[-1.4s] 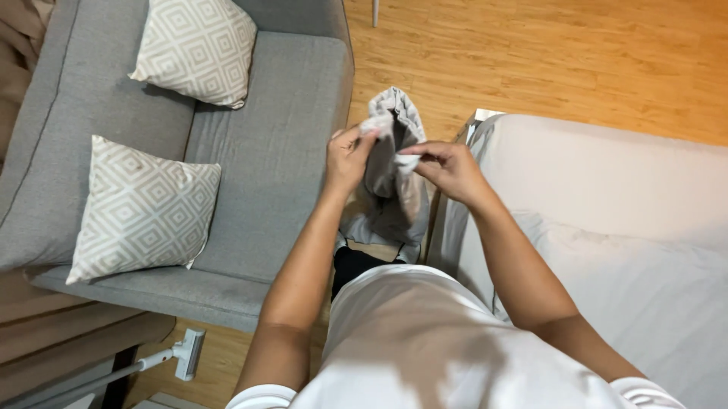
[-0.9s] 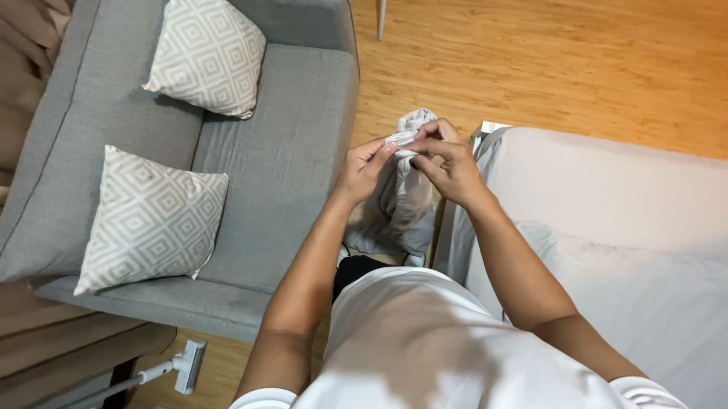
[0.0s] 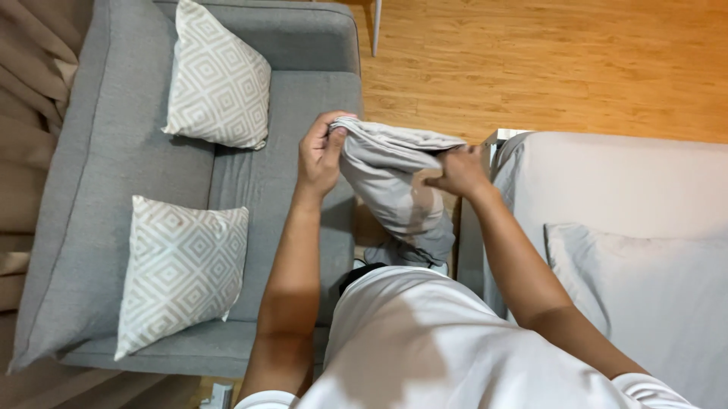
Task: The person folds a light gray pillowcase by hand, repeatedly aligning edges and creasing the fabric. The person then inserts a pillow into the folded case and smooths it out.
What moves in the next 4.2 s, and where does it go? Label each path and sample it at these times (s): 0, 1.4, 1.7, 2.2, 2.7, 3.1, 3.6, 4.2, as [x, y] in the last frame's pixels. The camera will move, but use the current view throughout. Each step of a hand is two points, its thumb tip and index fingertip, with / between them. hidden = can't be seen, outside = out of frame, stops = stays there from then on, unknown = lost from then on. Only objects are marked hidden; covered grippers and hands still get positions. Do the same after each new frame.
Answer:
light gray pillowcase: [400, 184] [412, 172] [442, 188] [405, 182] [405, 125] [446, 146] [471, 166] [436, 136]
left hand: [343, 125]/[353, 114] [459, 148]/[435, 75] [484, 138]/[484, 126] [382, 106]/[372, 98] [296, 78]/[284, 76] [443, 117]/[427, 40] [457, 112]/[466, 91] [381, 108]/[377, 98]
right hand: [419, 181]/[436, 168] [468, 114]/[497, 104] [477, 127]/[501, 115] [423, 178]/[426, 171] [486, 74]/[488, 80] [499, 95]/[495, 100] [470, 142]/[474, 129] [480, 89]/[485, 85]

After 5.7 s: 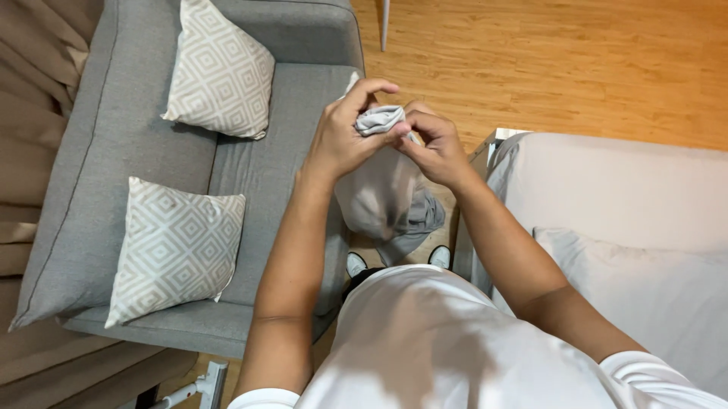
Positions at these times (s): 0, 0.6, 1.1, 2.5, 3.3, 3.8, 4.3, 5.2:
light gray pillowcase: [384, 187] [372, 186] [408, 179] [448, 106] [444, 135] [401, 159] [373, 174] [373, 158]
left hand: [410, 131]/[396, 90] [390, 158]/[386, 109] [365, 160]/[370, 154] [389, 67]/[375, 81] [418, 111]/[412, 90] [364, 128]/[382, 117] [358, 166]/[363, 159] [327, 151]/[330, 133]
right hand: [392, 137]/[396, 138] [399, 126]/[396, 115] [457, 113]/[463, 113] [549, 27]/[566, 25] [441, 98]/[432, 96] [407, 123]/[394, 112] [379, 123]/[364, 115] [434, 186]/[425, 182]

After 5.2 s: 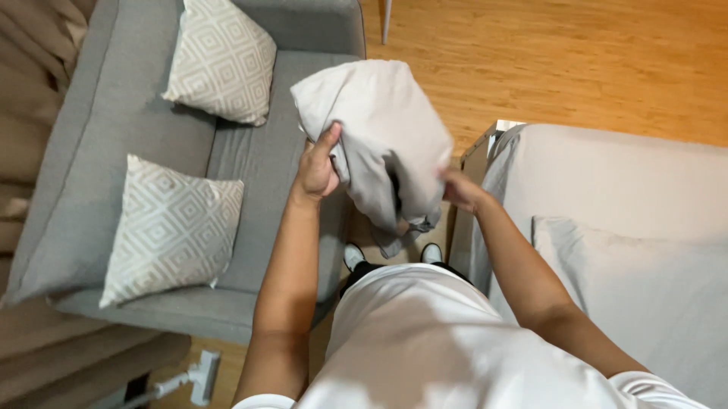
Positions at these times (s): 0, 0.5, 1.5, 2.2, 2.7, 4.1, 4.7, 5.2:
light gray pillowcase: [379, 139] [387, 185] [446, 148] [427, 142] [432, 110] [395, 121] [449, 66] [457, 20]
left hand: [336, 125]/[339, 107] [327, 141]/[325, 136] [390, 160]/[381, 158] [351, 107]/[353, 120] [342, 87]/[347, 88] [327, 81]/[329, 73] [380, 39]/[382, 34] [373, 10]/outside
right hand: [437, 171]/[427, 168] [465, 180]/[462, 177] [500, 135]/[496, 134] [529, 95]/[535, 107] [535, 67]/[536, 62] [486, 85]/[490, 78] [562, 12]/outside outside

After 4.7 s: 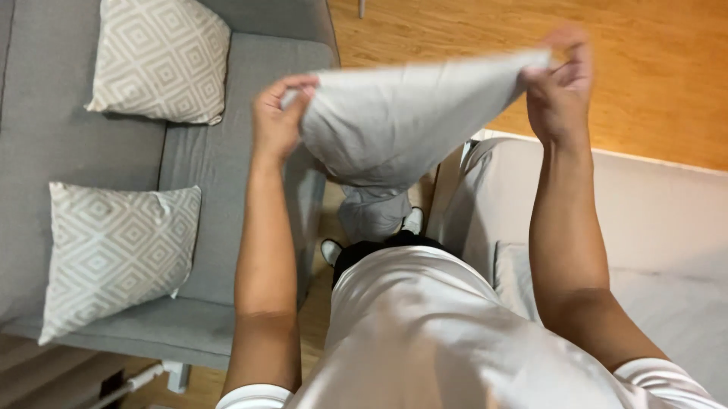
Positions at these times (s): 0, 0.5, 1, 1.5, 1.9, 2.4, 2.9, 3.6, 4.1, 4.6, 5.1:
light gray pillowcase: [392, 125] [398, 79] [403, 89] [404, 93] [375, 145] [302, 252] [233, 385] [234, 313] [211, 297] [199, 307] [196, 354]
left hand: [312, 90]/[315, 83] [296, 64]/[225, 17] [328, 102]/[278, 48] [331, 102]/[293, 60] [297, 162]/[295, 145] [224, 306]/[216, 292] outside [169, 406]/[147, 405] [211, 362]/outside [163, 401]/outside outside
right hand: [523, 71]/[558, 46] [539, 5]/outside [519, 3]/outside [494, 42]/outside [450, 66]/[450, 65] [362, 134]/[364, 123] [232, 266]/[201, 236] [221, 206]/[197, 157] [162, 184]/[151, 175] [203, 204]/[139, 163] [181, 222]/[103, 196]

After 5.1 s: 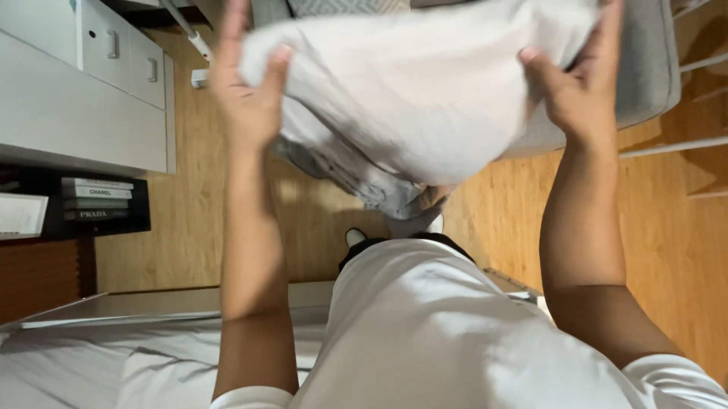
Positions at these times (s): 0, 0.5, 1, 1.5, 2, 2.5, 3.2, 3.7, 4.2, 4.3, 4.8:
light gray pillowcase: [404, 97] [387, 126] [452, 125] [494, 153] [503, 174] [485, 177] [419, 158] [405, 167] [444, 158] [454, 154] [508, 149]
left hand: [284, 46]/[236, 0] [288, 86]/[269, 54] [334, 90]/[301, 50] [524, 133]/[510, 119] [494, 142]/[491, 136] [470, 136]/[466, 136] [359, 107]/[367, 99] [382, 143]/[380, 137] [392, 181]/[372, 159] [361, 163]/[355, 159] [310, 133]/[294, 113]
right hand: [527, 49]/outside [499, 89]/[509, 70] [567, 77]/[573, 65] [572, 113]/[546, 78] [532, 125]/[539, 81] [490, 143]/[501, 114] [447, 109]/[467, 121] [433, 119]/[430, 107] [525, 80]/[524, 72] [559, 77]/[560, 64] outside

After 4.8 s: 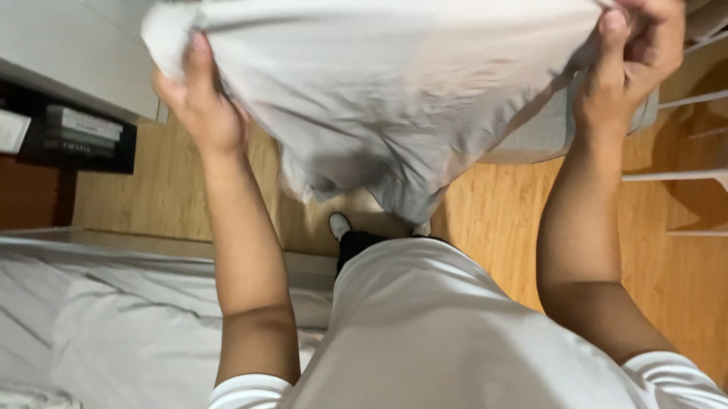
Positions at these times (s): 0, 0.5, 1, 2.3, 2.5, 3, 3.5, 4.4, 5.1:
light gray pillowcase: [392, 91] [385, 109] [362, 85] [352, 100] [355, 61] [382, 69] [392, 78] [422, 85] [430, 78]
left hand: [196, 39]/[186, 18] [264, 71]/[263, 54] [204, 14]/[220, 11] [229, 67]/[222, 48] [199, 78]/[129, 24] [257, 73]/[228, 18] [245, 26]/[251, 11] [250, 27]/[250, 14] [266, 0]/outside
right hand: [621, 15]/[619, 9] [513, 31]/[516, 8] [539, 11]/outside [455, 67]/outside [504, 37]/outside [552, 66]/[589, 7] [573, 38]/[580, 35] [598, 41]/outside [663, 30]/[701, 26]

